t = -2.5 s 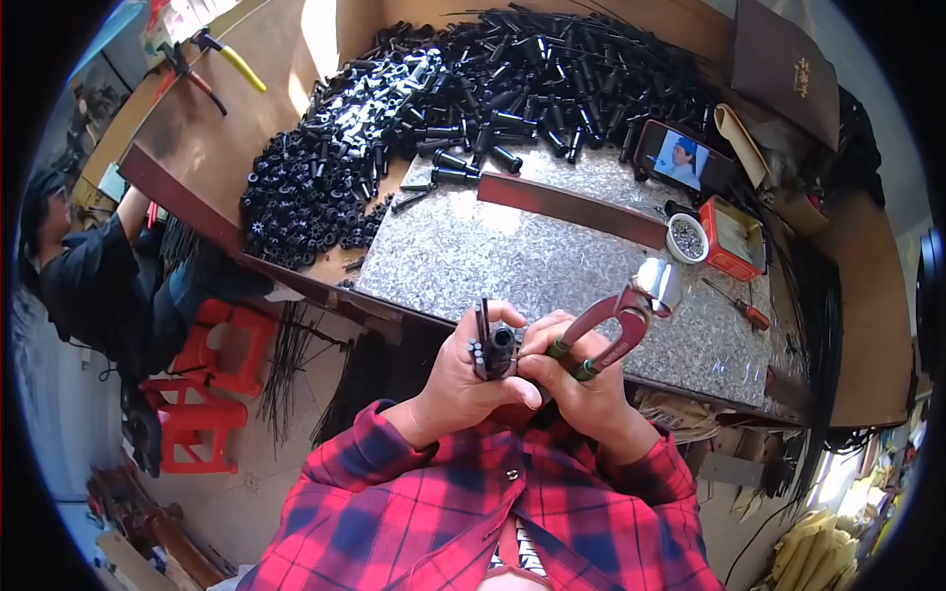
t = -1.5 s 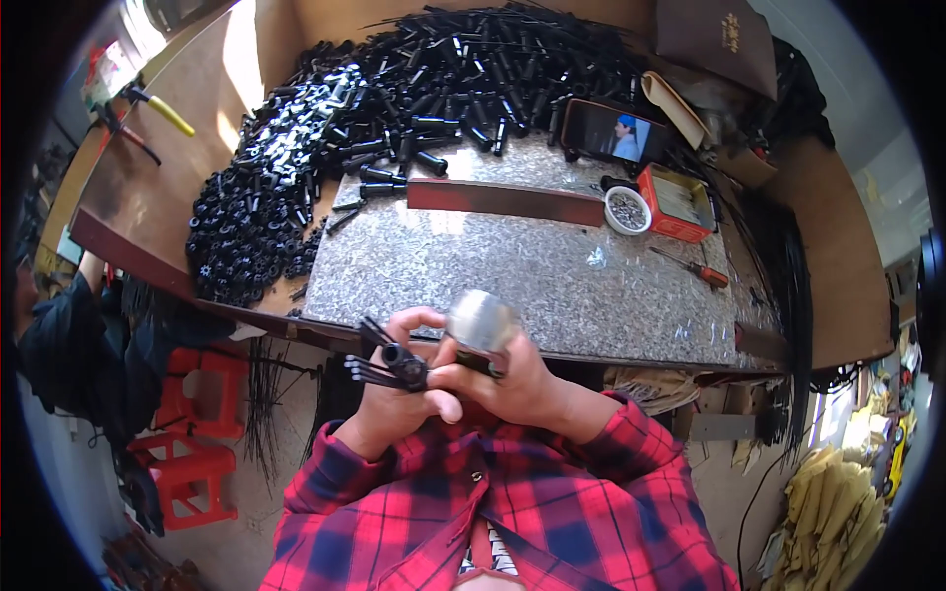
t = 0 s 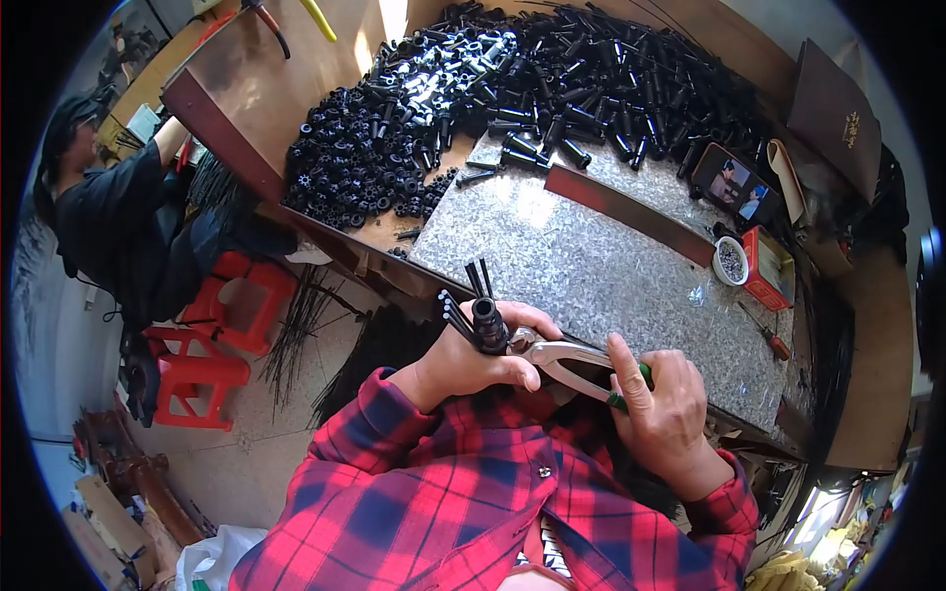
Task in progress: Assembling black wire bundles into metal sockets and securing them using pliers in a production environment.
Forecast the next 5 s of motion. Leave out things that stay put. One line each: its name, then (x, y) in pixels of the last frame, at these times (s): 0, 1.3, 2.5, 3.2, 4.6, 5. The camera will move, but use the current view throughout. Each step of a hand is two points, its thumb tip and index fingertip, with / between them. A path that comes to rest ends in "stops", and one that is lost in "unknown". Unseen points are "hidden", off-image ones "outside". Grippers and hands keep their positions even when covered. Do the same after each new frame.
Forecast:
green-handled pliers: (569, 363) (579, 380) (727, 338) stops
black wire bundle with socket: (479, 318) (469, 329) (421, 277) hidden (435, 299) (412, 256)
red-handled screwdriver: (767, 335) (767, 335) (767, 335) (730, 287) (738, 291) (738, 291)
left hand: (540, 395)/(548, 333) (539, 369)/(542, 354) (471, 305)/(461, 307) unknown
right hand: (623, 385)/(614, 335) (626, 411)/(602, 359) (749, 362)/(774, 365) (785, 327)/(781, 320) (769, 342)/(763, 330) (542, 425)/(535, 417)

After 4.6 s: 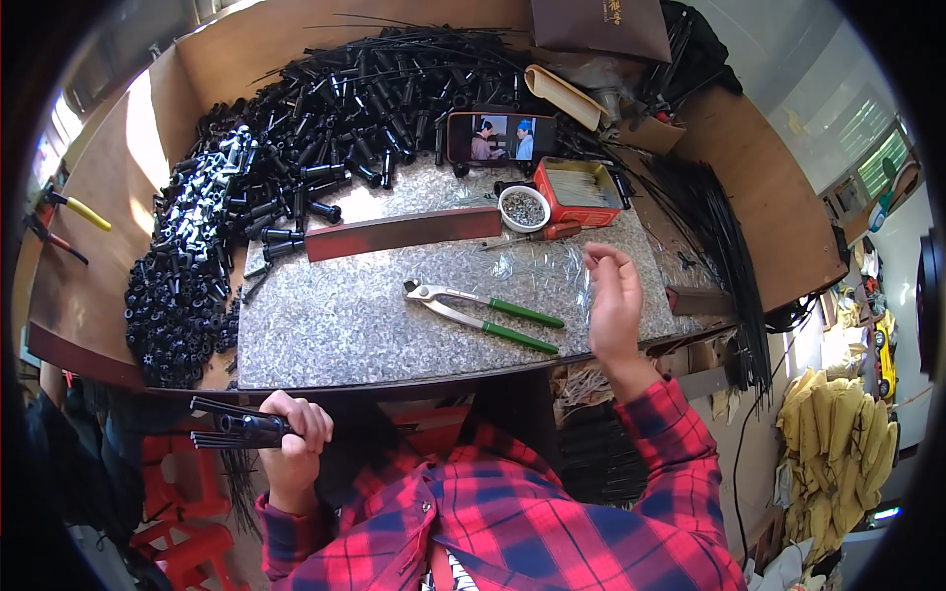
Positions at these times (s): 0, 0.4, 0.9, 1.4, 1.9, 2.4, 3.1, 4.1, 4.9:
black wire bundle with socket: (244, 427) (179, 426) (376, 448) (602, 375) (380, 403) (360, 392) (355, 400) (380, 363) (371, 371)
round black notched cap: hidden hidden hidden hidden hidden hidden hidden (206, 342) (306, 285)
left hand: (291, 442)/(296, 427) (253, 427)/(256, 420) (154, 387)/(191, 415) (393, 463)/(401, 474) (302, 356)/(289, 326) (329, 349)/(327, 327) (332, 344)/(336, 318) (214, 346)/(208, 343) (310, 318)/(297, 263)
right hand: (606, 262)/(593, 255) (417, 468)/(408, 463) (432, 500)/(402, 397) (477, 444)/(465, 415) (395, 450)/(413, 427) (366, 385)/(378, 380) (376, 360)/(386, 349) (367, 303)/(371, 296) (365, 331)/(355, 308)

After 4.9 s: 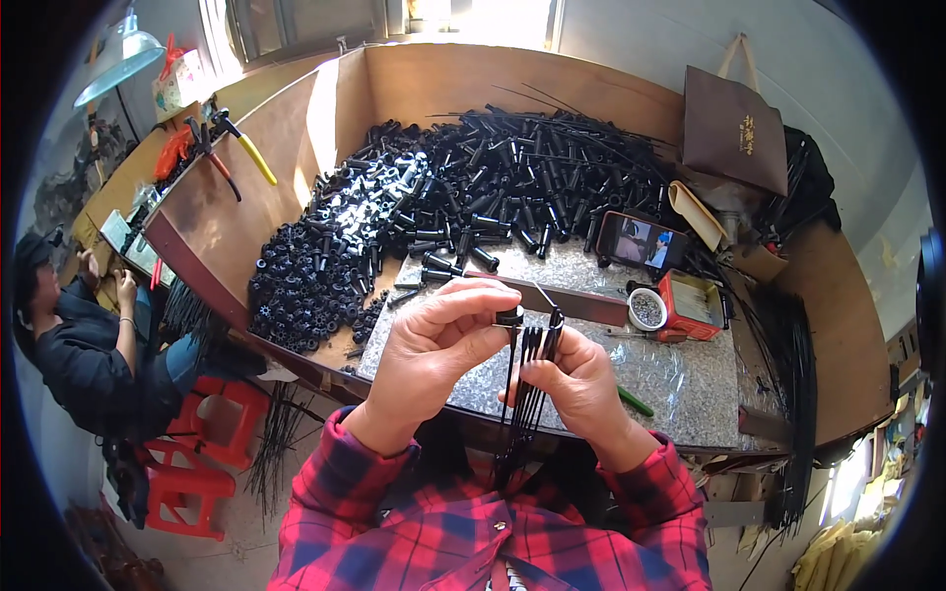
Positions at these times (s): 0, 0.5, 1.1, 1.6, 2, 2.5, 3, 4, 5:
green-handled pliers: (628, 397) (628, 397) (628, 397) (628, 397) (628, 397) (628, 397) (628, 397) (628, 397) (582, 379)
black wire bundle with socket: (525, 396) (524, 394) (523, 396) (523, 395) (524, 398) (520, 403) (502, 387) (487, 386) (439, 373)
round black notched cap: (508, 316) (510, 319) (509, 328) (510, 327) (505, 337) (499, 350) (495, 341) (483, 364) (439, 362)
left hand: (500, 341)/(509, 298) (506, 342)/(511, 308) (494, 340)/(504, 311) (494, 337)/(502, 312) (501, 349)/(519, 305) (510, 364)/(497, 275) (501, 361)/(495, 326) (503, 377)/(499, 357) (463, 363)/(461, 365)
right hand: (524, 366)/(518, 347) (514, 366)/(509, 345) (514, 367)/(496, 360) (513, 361)/(492, 360) (508, 374)/(491, 375) (496, 402)/(496, 394) (486, 383)/(495, 370) (479, 386)/(490, 384) (593, 406)/(610, 396)

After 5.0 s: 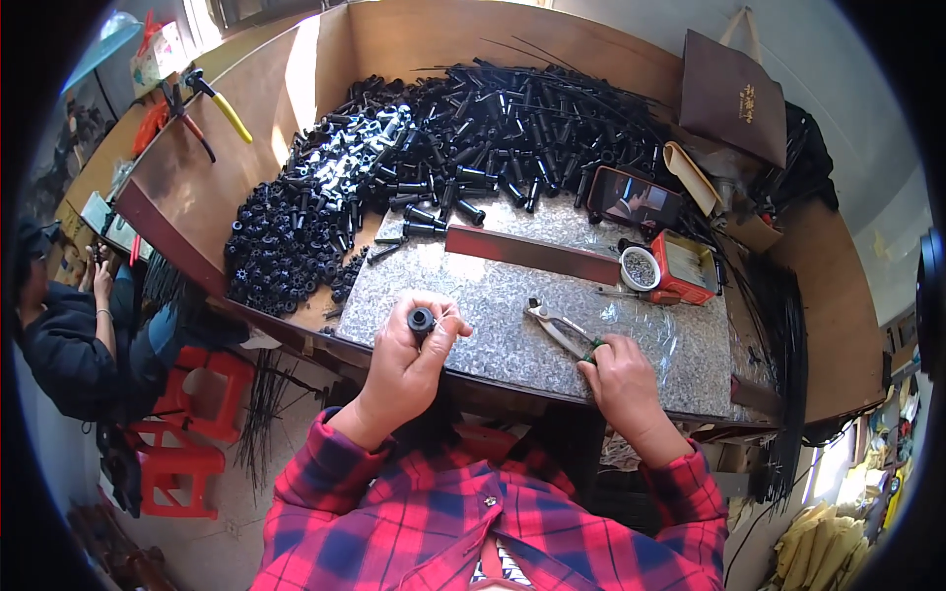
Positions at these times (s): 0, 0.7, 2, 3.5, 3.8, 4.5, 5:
green-handled pliers: (573, 338) (561, 334) (524, 423) (514, 397) (620, 290) (614, 254) (629, 244)
black wire bundle with socket: (421, 331) (449, 356) (451, 382) (454, 387) (440, 384) (441, 390) (451, 386)
round black notched cap: (421, 319) (447, 349) (447, 378) (451, 384) (438, 380) (439, 388) (449, 383)
left hand: (447, 320)/(445, 322) (501, 382)/(463, 328) (491, 427)/(481, 382) (503, 426)/(490, 365) (490, 424)/(469, 339) (497, 423)/(472, 346) (500, 426)/(471, 337)
right hand: (584, 367)/(602, 357) (597, 348)/(619, 329) (552, 488)/(541, 451) (545, 422)/(555, 406) (639, 315)/(641, 299) (643, 273)/(646, 266) (600, 285)/(606, 283)

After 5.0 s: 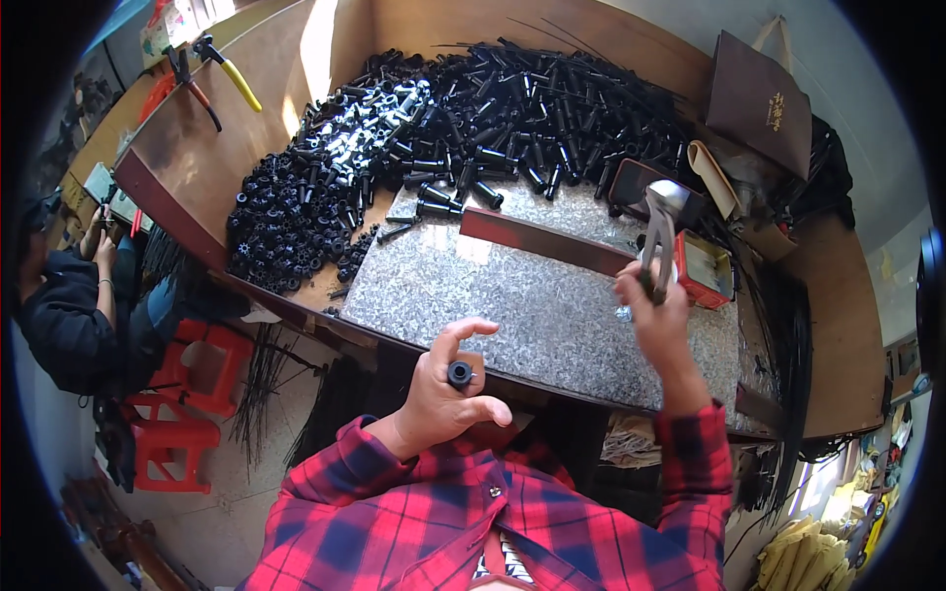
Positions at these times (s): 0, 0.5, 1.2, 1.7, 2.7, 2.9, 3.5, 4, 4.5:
green-handled pliers: (658, 244) (566, 378) (547, 389) (496, 344) (519, 396) stops
black wire bundle with socket: (461, 377) (469, 383) (450, 380) (434, 377) (445, 369) (449, 370) (455, 375) (447, 376) (429, 368)
round black notched cap: (460, 374) (468, 380) (448, 377) (432, 374) (441, 366) (445, 368) (453, 372) (444, 373) (425, 365)
left hand: (511, 423)/(485, 326) (522, 431)/(486, 322) (501, 425)/(468, 322) (492, 421)/(452, 317) (503, 383)/(456, 333) (505, 381)/(460, 335) (505, 377)/(467, 336) (503, 384)/(469, 341) (493, 409)/(455, 329)
right hand: (620, 282)/(626, 280) (483, 390)/(491, 377) (464, 391)/(469, 377) (461, 391)/(477, 369) (550, 418)/(538, 353) (558, 418)/(545, 350) (566, 404)/(554, 349) (586, 405)/(555, 350) (574, 409)/(543, 360)

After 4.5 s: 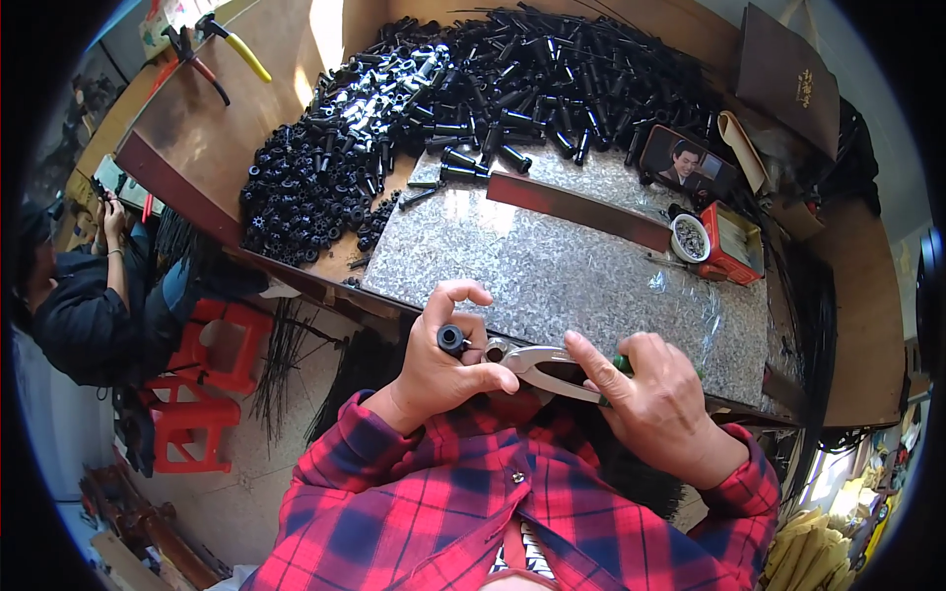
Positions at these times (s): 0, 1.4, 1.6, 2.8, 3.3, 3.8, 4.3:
green-handled pliers: (553, 371) (658, 324) stops
black wire bundle with socket: (454, 341) hidden (270, 337) (345, 391) hidden hidden hidden
right hand: (606, 385)/(577, 333) (684, 329)/(706, 294) (789, 341)/(804, 330) (680, 410)/(710, 422) (854, 361)/(861, 364) (858, 367)/(864, 375) (858, 357)/(862, 366)

